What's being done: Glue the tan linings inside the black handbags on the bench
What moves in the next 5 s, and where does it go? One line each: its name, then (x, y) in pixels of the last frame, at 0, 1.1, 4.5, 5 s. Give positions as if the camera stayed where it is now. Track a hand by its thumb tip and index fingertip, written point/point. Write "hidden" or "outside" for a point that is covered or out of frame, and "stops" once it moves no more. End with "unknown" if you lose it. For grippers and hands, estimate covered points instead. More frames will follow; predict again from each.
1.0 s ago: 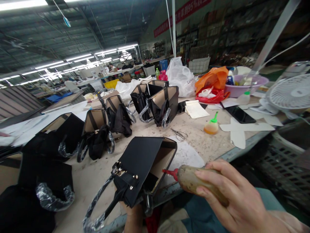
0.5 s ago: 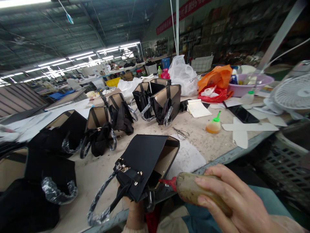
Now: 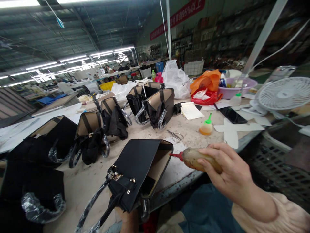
glue bottle with red nozzle: (199, 160) (204, 159) (205, 164) (205, 158)
left hand: (130, 192)/(130, 187) (119, 178)/(117, 174) unknown
right hand: (202, 159)/(201, 153) (206, 156)/(204, 150) (206, 163)/(204, 159) (204, 158)/(203, 155)

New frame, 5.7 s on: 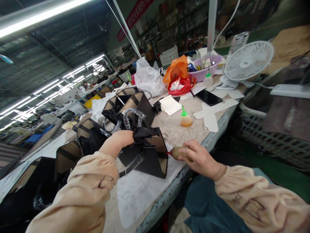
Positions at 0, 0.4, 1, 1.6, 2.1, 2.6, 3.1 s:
glue bottle with red nozzle: (181, 153) (181, 160) (180, 150) (179, 136) (180, 141) (180, 147) (181, 147)
right hand: (181, 156)/(179, 153) (182, 160)/(180, 156) (180, 151)/(178, 149) (181, 141)/(178, 137) (182, 143)/(179, 140) (180, 148)/(178, 145) (180, 147)/(179, 145)

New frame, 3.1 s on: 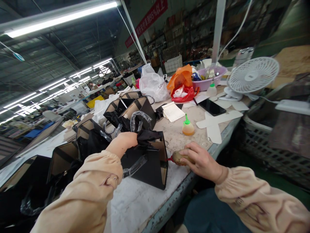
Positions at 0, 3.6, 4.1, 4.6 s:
glue bottle with red nozzle: (183, 158) (192, 135) (191, 133) (192, 132)
right hand: (182, 158)/(181, 155) (197, 130)/(195, 128) (195, 128)/(194, 126) (195, 128)/(194, 126)

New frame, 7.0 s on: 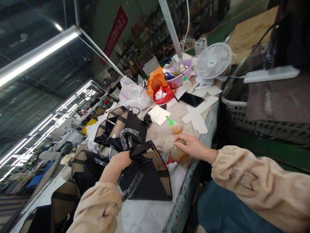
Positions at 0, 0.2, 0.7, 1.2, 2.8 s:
black handbag with tan lining: (147, 175) (147, 175) (147, 176) (146, 176) (115, 221)
glue bottle with red nozzle: (179, 151) (181, 153) (178, 145) (179, 152) (197, 126)
left hand: (134, 159)/(132, 157) (134, 158)/(132, 157) (132, 160)/(131, 158) (133, 159)/(132, 158) (108, 209)/(112, 212)
right hand: (175, 143)/(175, 143) (176, 142)/(177, 143) (178, 135)/(178, 136) (176, 144)/(177, 144) (197, 123)/(189, 121)

